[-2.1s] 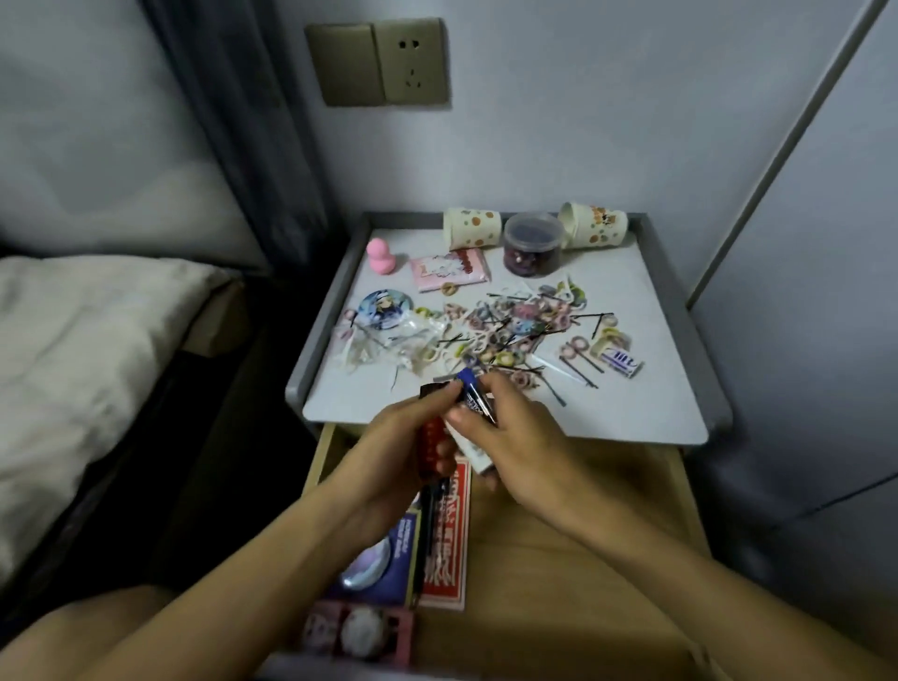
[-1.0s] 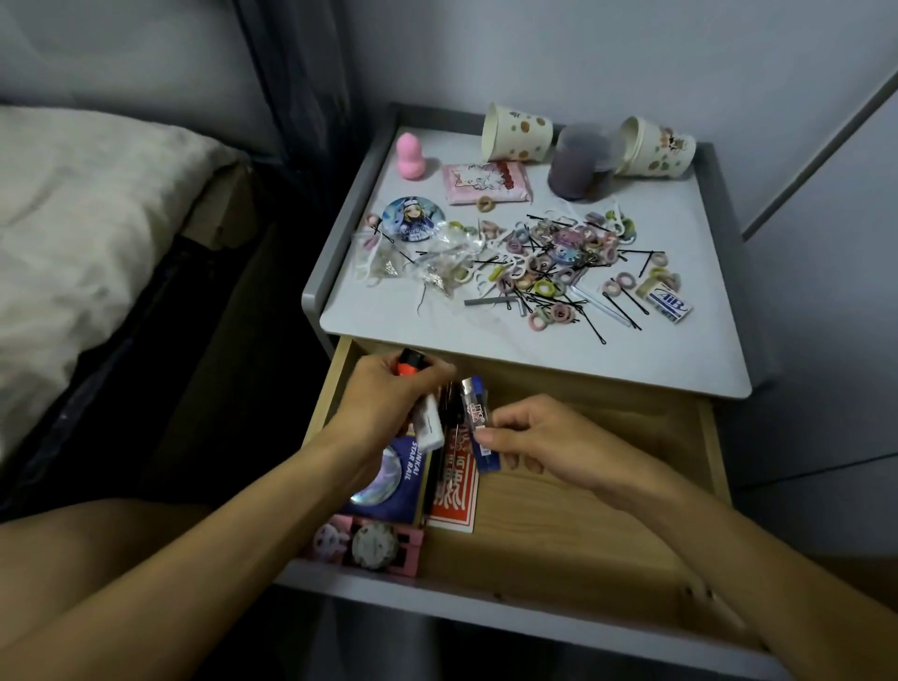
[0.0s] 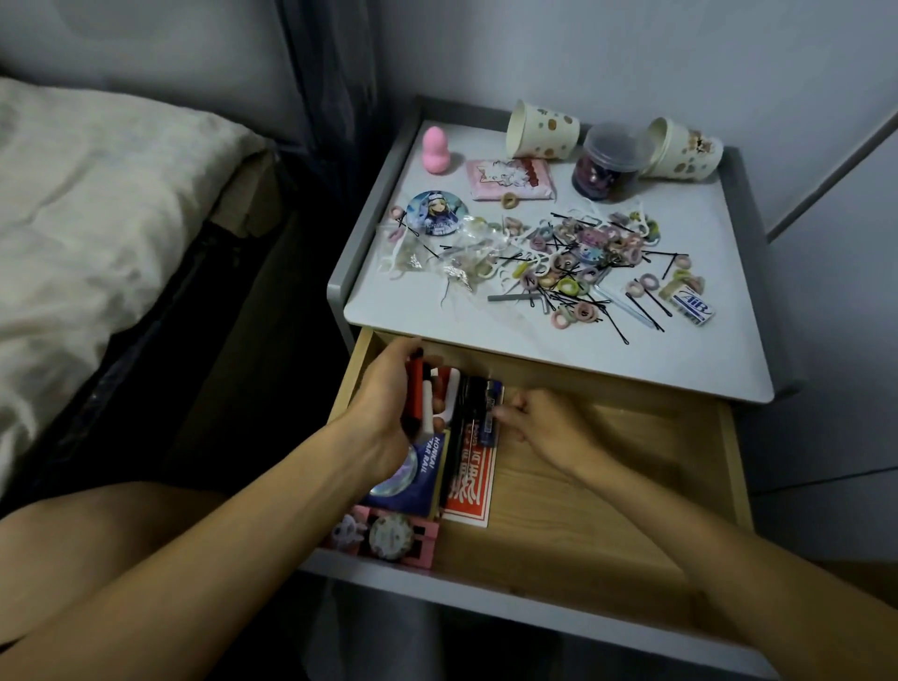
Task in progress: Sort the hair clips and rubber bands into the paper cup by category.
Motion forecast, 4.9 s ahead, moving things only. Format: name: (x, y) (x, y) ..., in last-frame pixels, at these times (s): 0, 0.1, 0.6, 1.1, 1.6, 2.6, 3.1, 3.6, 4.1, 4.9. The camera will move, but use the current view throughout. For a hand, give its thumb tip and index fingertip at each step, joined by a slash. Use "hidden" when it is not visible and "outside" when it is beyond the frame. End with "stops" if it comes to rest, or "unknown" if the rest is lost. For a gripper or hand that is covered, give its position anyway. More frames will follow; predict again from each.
red lighter: (415, 389) (433, 395) (482, 412) (512, 416) stops
white lighter: (427, 406) (441, 415) (437, 405) (433, 394) (430, 403) (539, 427) (526, 420) stops
silver hex key: (620, 306) (620, 306) (620, 306) (620, 306) (620, 306) (620, 306) (620, 306) (620, 306) (620, 306) (615, 270)
left hand: (427, 344)/(446, 361) (429, 356)/(463, 372) (495, 374)/(497, 383) (428, 350)/(441, 346) (420, 361)/(455, 372) (425, 379)/(403, 367) (421, 396)/(396, 381) (498, 337)/(499, 330) (530, 282)/(527, 274) (518, 289)/(526, 288)
right hand: (491, 407)/(504, 427) (498, 397)/(503, 417) (471, 421)/(471, 423) (510, 423)/(514, 412) (506, 414)/(519, 411) (538, 431)/(540, 433) (525, 415)/(530, 425) (601, 356)/(599, 360) (653, 280)/(658, 276) (633, 278)/(627, 284)

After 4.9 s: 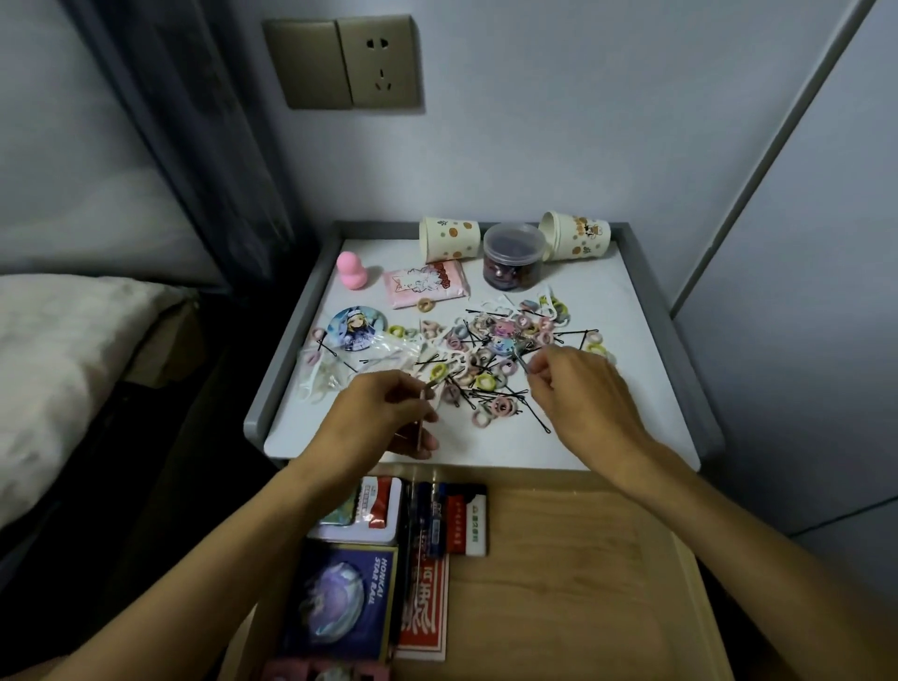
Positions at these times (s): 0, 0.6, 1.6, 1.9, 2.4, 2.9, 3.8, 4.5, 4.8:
dark metal hex key: (421, 421) (460, 447) (459, 449) (464, 444) (449, 437) (443, 443) (405, 597) (500, 523) (497, 517)
silver hex key: (522, 362) (444, 415) (455, 443) (464, 441) (449, 433) (443, 438) (406, 591) (502, 517) (499, 510)
2B eraser in blue and white sleeve: (601, 381) (601, 381) (594, 362) (569, 396) hidden hidden hidden hidden hidden
left hand: (422, 403)/(430, 400) (440, 426)/(459, 429) (423, 415)/(443, 424) (430, 419)/(450, 424) (429, 419)/(444, 423) (426, 421)/(432, 430) (387, 572)/(387, 573) (335, 516)/(312, 514) (333, 515)/(313, 510)
right hand: (536, 370)/(533, 375) (454, 424)/(457, 424) (594, 365)/(593, 341) (545, 362)/(536, 368) (462, 441)/(461, 446) (458, 451)/(461, 460) (415, 617)/(421, 630) (504, 546)/(505, 539) (497, 524)/(498, 522)

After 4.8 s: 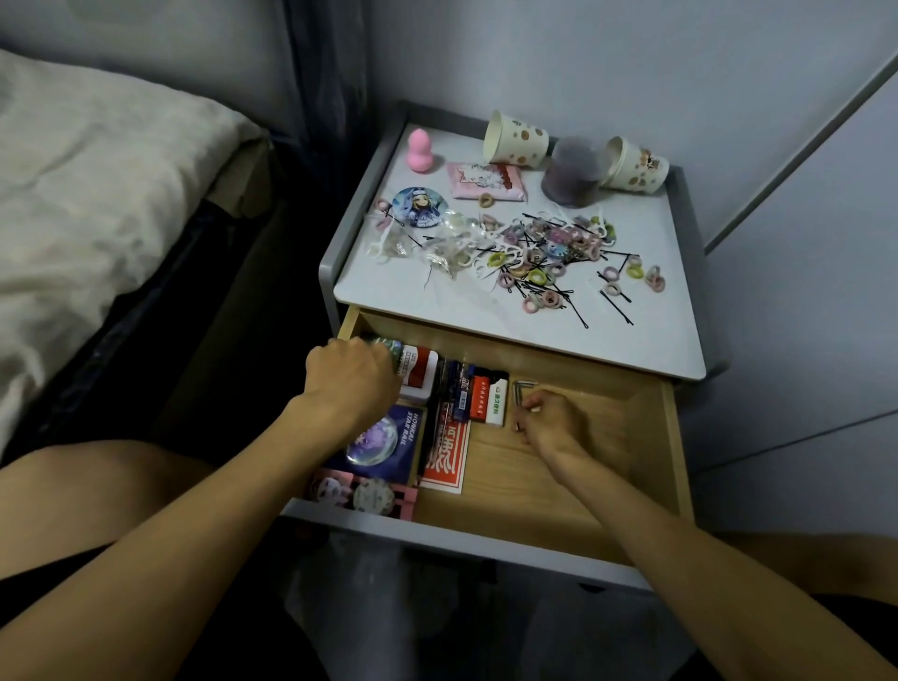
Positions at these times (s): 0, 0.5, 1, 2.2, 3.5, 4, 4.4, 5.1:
2B eraser in blue and white sleeve: hidden hidden (535, 427) (529, 415) (521, 400) stops
left hand: (393, 360)/(371, 355) (395, 358)/(371, 355) (395, 359)/(371, 355) (385, 364)/(369, 356) (462, 260)/(460, 223) (458, 252)/(460, 234) (460, 223)/(456, 199) (483, 188)/(465, 162)
right hand: (517, 404)/(517, 403) (526, 399)/(518, 386) (531, 405)/(528, 390) (529, 438)/(529, 395) (535, 300)/(538, 262) (542, 248)/(539, 239) (557, 228)/(558, 221) (537, 195)/(529, 181)

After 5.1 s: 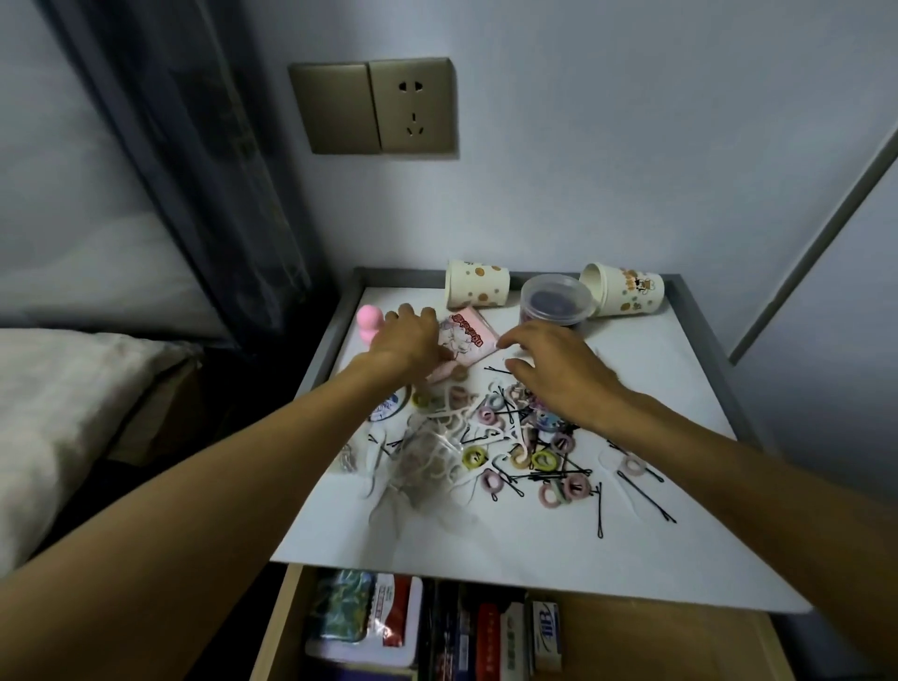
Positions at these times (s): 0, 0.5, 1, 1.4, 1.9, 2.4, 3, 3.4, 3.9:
pink tissue packet: (462, 341) (370, 301) (230, 411) (283, 410) (502, 579) (803, 416) (820, 432) (814, 439) (759, 493)
pink makeup sponge: (369, 323) (365, 321) (362, 320) (373, 329) (533, 535) (761, 393) (748, 406) (730, 407) (688, 435)
pink and blue cartoon charms: (551, 418) (551, 418) hidden hidden hidden hidden hidden (547, 358) (526, 352)
left hand: (449, 350)/(425, 322) (357, 294)/(345, 281) (228, 392)/(248, 400) (318, 425)/(296, 388) (493, 481)/(504, 473) (561, 413)/(566, 379) (566, 387)/(575, 361) (542, 343)/(539, 337) (542, 327)/(536, 320)
right hand: (508, 357)/(496, 339) (464, 319)/(462, 309) (359, 336)/(348, 311) (371, 308)/(358, 288) (512, 583)/(511, 518) (734, 378)/(721, 372) (716, 391)/(708, 381) (695, 393)/(689, 383) (660, 415)/(642, 405)

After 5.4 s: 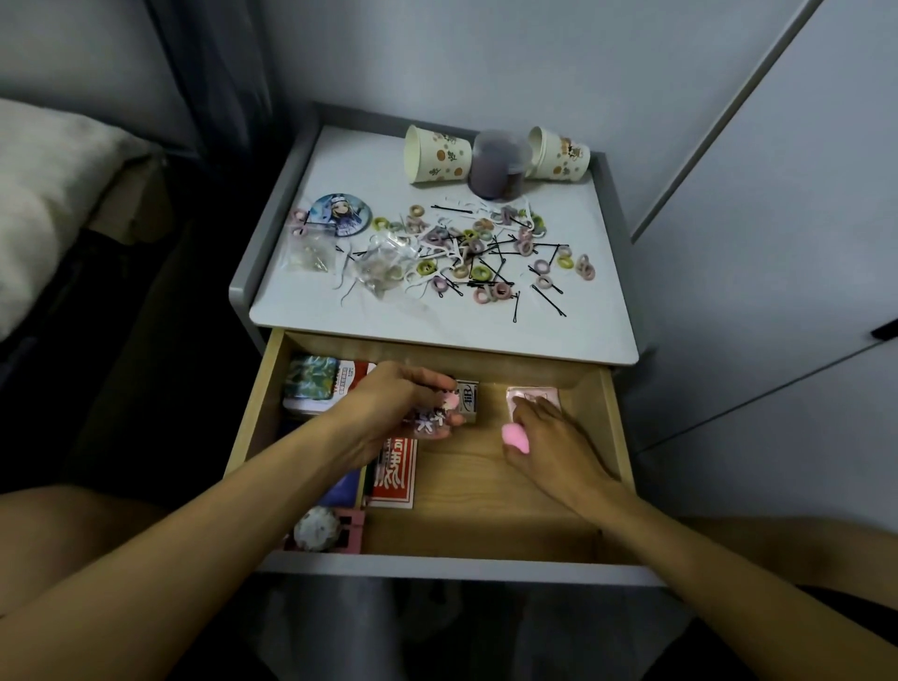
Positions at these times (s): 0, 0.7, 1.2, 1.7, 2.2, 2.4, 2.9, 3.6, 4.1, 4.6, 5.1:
pink tissue packet: (532, 409) (544, 427) (544, 421) (546, 424) stops
pink makeup sponge: (516, 438) hidden hidden hidden (564, 398) stops
pink and blue cartoon charms: (438, 413) (445, 414) (442, 420) (442, 421) (447, 410) (457, 411) (434, 434) (428, 452) stops
left hand: (441, 404)/(456, 392) (447, 410)/(460, 396) (443, 411)/(455, 399) (440, 414)/(458, 398) (441, 400)/(458, 378) (449, 401)/(464, 377) (439, 398)/(444, 374) (433, 423)/(440, 409) (426, 421)/(436, 414) (414, 404)/(420, 396) (332, 251)/(326, 225)
right hand: (505, 441)/(514, 409) (560, 410)/(552, 388) (553, 439)/(550, 382) (565, 424)/(562, 390) (498, 403)/(502, 391) (446, 410)/(449, 393) (423, 441)/(426, 437) (438, 455)/(435, 462) (432, 449)/(448, 470) (479, 414)/(476, 427) (445, 282)/(443, 268)

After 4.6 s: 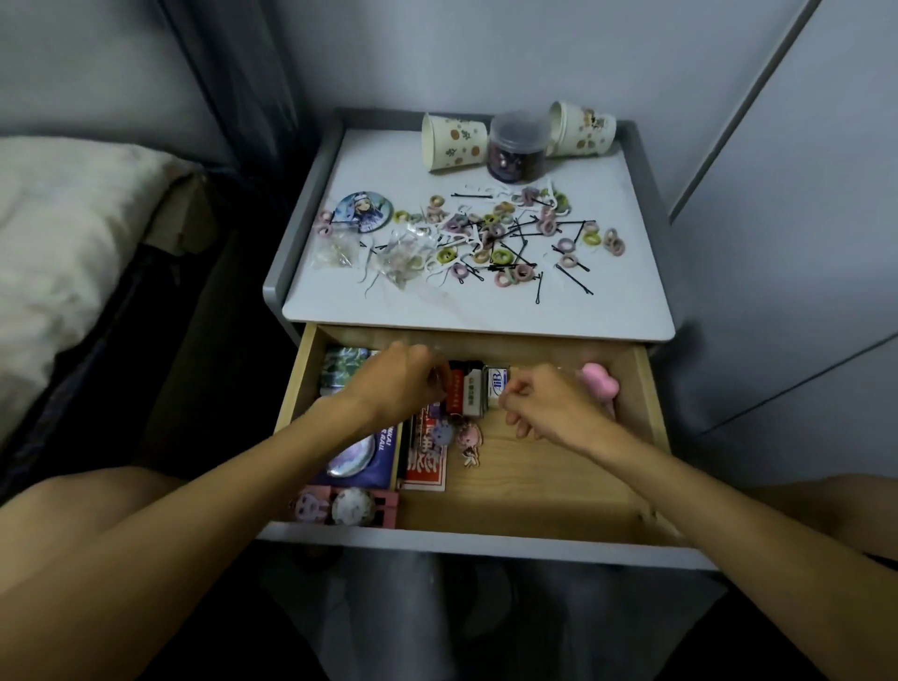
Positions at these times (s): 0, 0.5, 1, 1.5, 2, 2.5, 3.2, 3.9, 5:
small clear plastic bag: (338, 247) (345, 248) (356, 256) (359, 250) (366, 210) (435, 315) (457, 414) (459, 415) (502, 406)
small clear plastic bag: (406, 254) (406, 254) (404, 249) (434, 212) (443, 200) (492, 311) (497, 423) (526, 389) hidden
left hand: (439, 390)/(445, 382) (351, 245)/(345, 221) (360, 255)/(340, 230) (341, 243)/(334, 236) (339, 190)/(341, 195) (430, 284)/(429, 302) (477, 412)/(459, 389) (455, 388)/(462, 394) (463, 392)/(466, 389)
right hand: (504, 397)/(501, 410) (460, 267)/(459, 253) (411, 228)/(412, 222) (451, 201)/(436, 203) (465, 212)/(443, 178) (481, 295)/(488, 269) (497, 417)/(496, 398) (542, 392)/(524, 378) (503, 404)/(503, 394)

